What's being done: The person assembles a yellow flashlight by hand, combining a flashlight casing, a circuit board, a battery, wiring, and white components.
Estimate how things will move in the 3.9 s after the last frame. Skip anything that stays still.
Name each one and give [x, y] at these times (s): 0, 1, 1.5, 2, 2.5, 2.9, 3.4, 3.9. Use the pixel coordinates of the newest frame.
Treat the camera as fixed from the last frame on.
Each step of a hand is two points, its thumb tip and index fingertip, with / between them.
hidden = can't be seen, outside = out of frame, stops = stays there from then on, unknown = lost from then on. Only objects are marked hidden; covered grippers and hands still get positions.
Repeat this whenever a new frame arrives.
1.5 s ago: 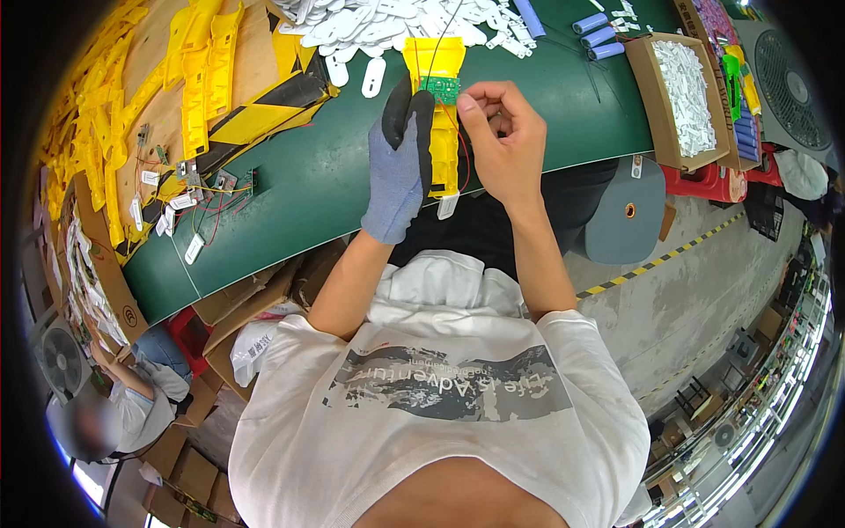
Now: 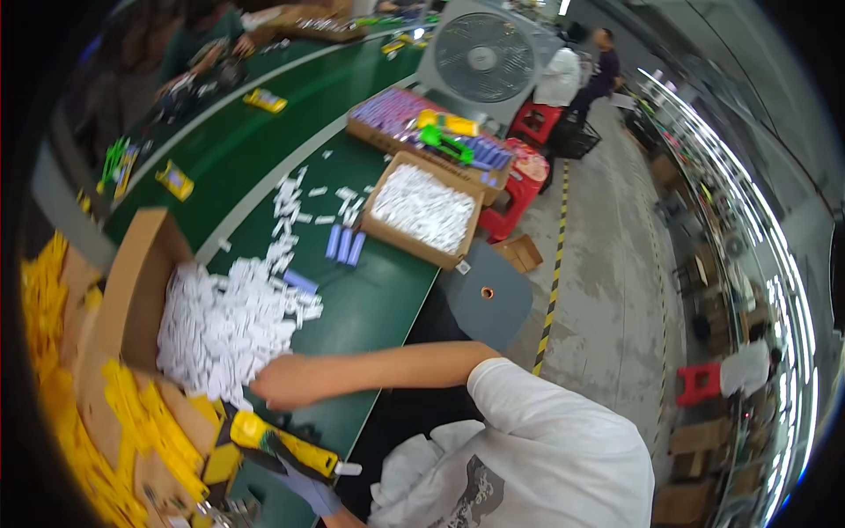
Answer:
yellow flashlight casing: [284, 446] [301, 417] [304, 408] [309, 403] [314, 403] [310, 401] [306, 411] [288, 373]
green circuit board with wires: [273, 442] [288, 409] [293, 397] [305, 393] [311, 390] [306, 386] [285, 378] [264, 369]
small white plastic piece: hidden [314, 393] [303, 390] [309, 389] [313, 385] [310, 382] [307, 392] [279, 352]
left hand: [268, 436]/[258, 428] [286, 414]/[269, 402] [289, 411]/[272, 398] [306, 402]/[294, 389] [310, 399]/[300, 387] [306, 396]/[294, 382] [302, 409]/[288, 396] [276, 379]/[253, 373]
right hand: [278, 408]/[269, 389] [312, 414]/[315, 398] [311, 412]/[296, 383] [321, 406]/[300, 383] [322, 397]/[304, 379] [320, 394]/[304, 377] [321, 410]/[308, 395] [341, 389]/[320, 352]

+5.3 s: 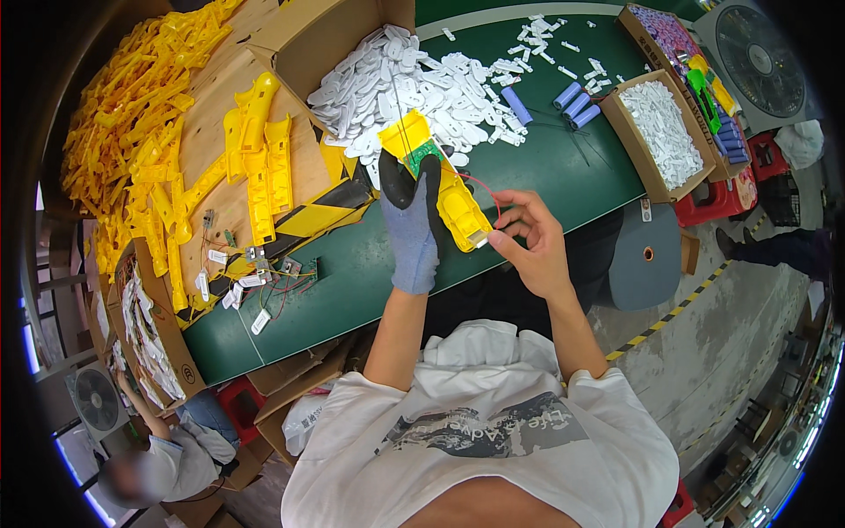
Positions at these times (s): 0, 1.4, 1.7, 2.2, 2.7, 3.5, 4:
yellow flashlight casing: [437, 181] [448, 207] [463, 211] [463, 220] [456, 216] [442, 219] [442, 217]
green circuit board with wires: [425, 158] [419, 197] hidden hidden hidden hidden [416, 225]
purple battery: [516, 106] [516, 106] [516, 106] [516, 106] [514, 104] [455, 214] [455, 212]
left hand: [434, 161]/[417, 146] [463, 256]/[451, 207] [466, 229]/[462, 209] [447, 239]/[446, 222] [434, 229]/[431, 213] [427, 228]/[423, 215] [427, 235]/[419, 208]
right hand: [486, 242]/[493, 206] [501, 214]/[490, 187] [503, 214]/[491, 188] [501, 217]/[487, 197] [525, 112]/[536, 105] [475, 220]/[474, 211] [478, 220]/[458, 212]

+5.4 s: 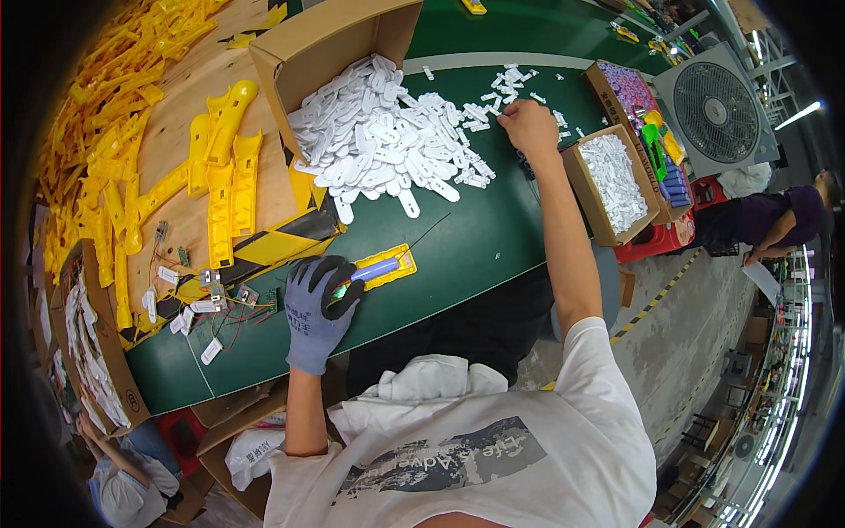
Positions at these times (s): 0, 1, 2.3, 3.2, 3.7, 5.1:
yellow flashlight casing: [367, 272] [367, 269] [370, 270] [388, 271] [493, 57] [510, 0]
green circuit board with wires: [339, 290] [339, 288] [348, 286] [361, 279] [467, 37] hidden
purple battery: [375, 269] [375, 267] [375, 267] [400, 266] [499, 58] outside
small white plastic piece: hidden [487, 124] [415, 256] hidden hidden hidden
left hand: [355, 288]/[349, 272] [354, 287]/[348, 269] [365, 283]/[356, 266] [361, 295]/[349, 262] [241, 366]/[192, 222] [232, 106]/[205, 82]
right hand: [503, 117]/[507, 115] [494, 124]/[496, 118] [422, 243]/[415, 237] [436, 274]/[414, 242] [496, 80]/[512, 69] [435, 69]/[434, 55]

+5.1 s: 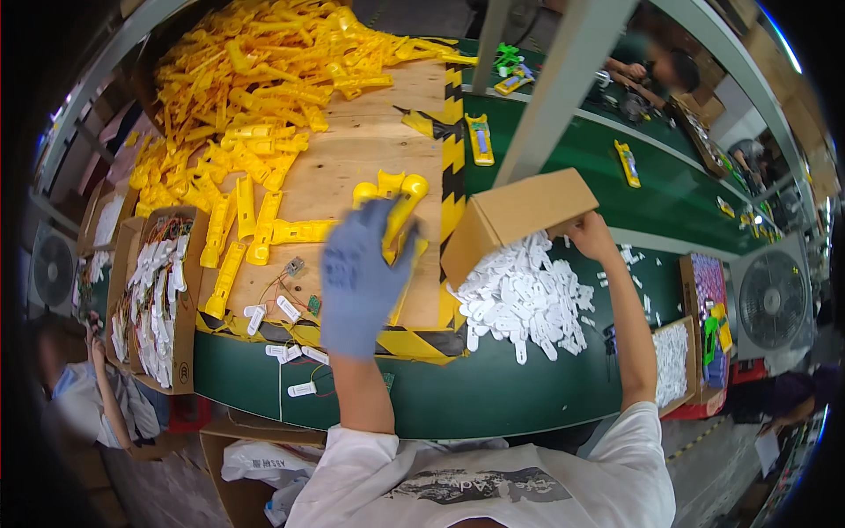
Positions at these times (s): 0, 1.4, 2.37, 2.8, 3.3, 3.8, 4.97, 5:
yellow flashlight casing: hidden [478, 396] [498, 380] [500, 381] [510, 376] [528, 410] [528, 482] [528, 481]
left hand: [418, 236]/[397, 195] [492, 410]/[490, 395] [505, 398]/[508, 375] [509, 397]/[514, 376] [508, 379]/[520, 369] [514, 445]/[523, 412] [498, 485]/[525, 461] [498, 485]/[525, 462]
right hand: [560, 230]/[561, 214] [515, 418]/[521, 396] [597, 324]/[607, 316] [605, 339]/[606, 327] [609, 338]/[613, 329] [545, 372]/[542, 362] [564, 391]/[559, 377] [566, 391]/[561, 376]

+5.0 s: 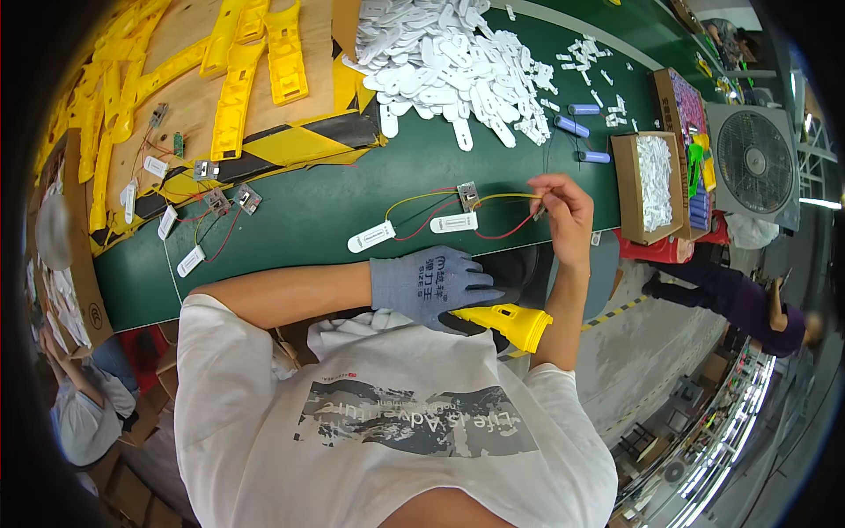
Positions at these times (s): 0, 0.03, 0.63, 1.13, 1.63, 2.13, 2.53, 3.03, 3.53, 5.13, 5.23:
yellow flashlight casing: [503, 323] [503, 323] [438, 174] [426, 223] [432, 260] [439, 220] [457, 181] [382, 62] [369, 59] [461, 233] [463, 234]
green circuit board with wires: [539, 206] [540, 205] [544, 183] [536, 233] [531, 232] [513, 239] [495, 245] [464, 257] [466, 232] [484, 233] [482, 234]
wired board with white tag: [466, 194] [468, 193] [487, 201] stops
left hand: [465, 330]/[495, 295] [465, 331]/[494, 295] [450, 193]/[453, 163] [470, 240]/[475, 203] [449, 276]/[455, 244] [432, 237]/[438, 209] [458, 179]/[457, 155] [368, 20]/[408, 18] [364, 26]/[395, 11] [459, 227]/[470, 219] [464, 232]/[472, 221]
right hand: [537, 197]/[529, 178] [539, 197]/[531, 177] [499, 250]/[492, 244] [490, 254]/[485, 240] [472, 242]/[481, 226] [464, 275]/[501, 217] [475, 270]/[503, 206] [447, 280]/[475, 206] [454, 243]/[482, 208] [493, 247]/[489, 243] [489, 244]/[485, 240]

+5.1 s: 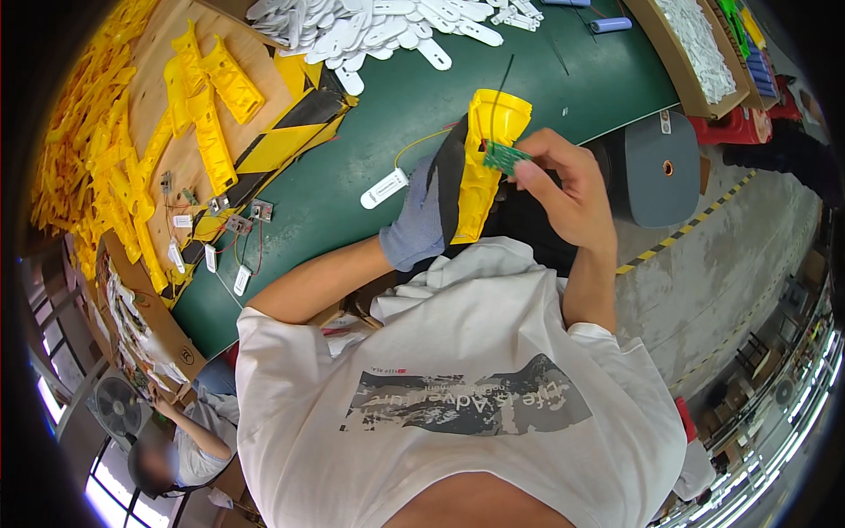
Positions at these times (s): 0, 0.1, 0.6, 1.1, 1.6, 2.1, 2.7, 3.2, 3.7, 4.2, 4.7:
yellow flashlight casing: [485, 165] [487, 165] [493, 165] [489, 165] [485, 167] [456, 135] [476, 173] [486, 175] [473, 138] [472, 155] [484, 148]
green circuit board with wires: [504, 157] [503, 159] [502, 154] [496, 152] [492, 150] [452, 131] hidden hidden hidden hidden hidden
small white plastic piece: hidden hidden hidden hidden hidden hidden hidden hidden hidden [506, 61] [525, 122]
left hand: [477, 159]/[492, 146] [485, 163]/[496, 147] [461, 148]/[491, 156] [484, 154]/[493, 144] [474, 154]/[482, 128] [449, 141]/[453, 105] [462, 196]/[474, 169] [459, 194]/[464, 175] [453, 173]/[450, 149] [450, 176]/[448, 162] [465, 170]/[462, 148]
right hand: [518, 171]/[515, 167] [513, 169]/[511, 164] [511, 161]/[518, 160] [515, 153]/[519, 154] [504, 154]/[507, 159] [496, 186]/[516, 132] [492, 198]/[491, 129] [505, 190]/[496, 146] [537, 31]/[546, 29] [523, 69]/[529, 68] [548, 147]/[541, 137]

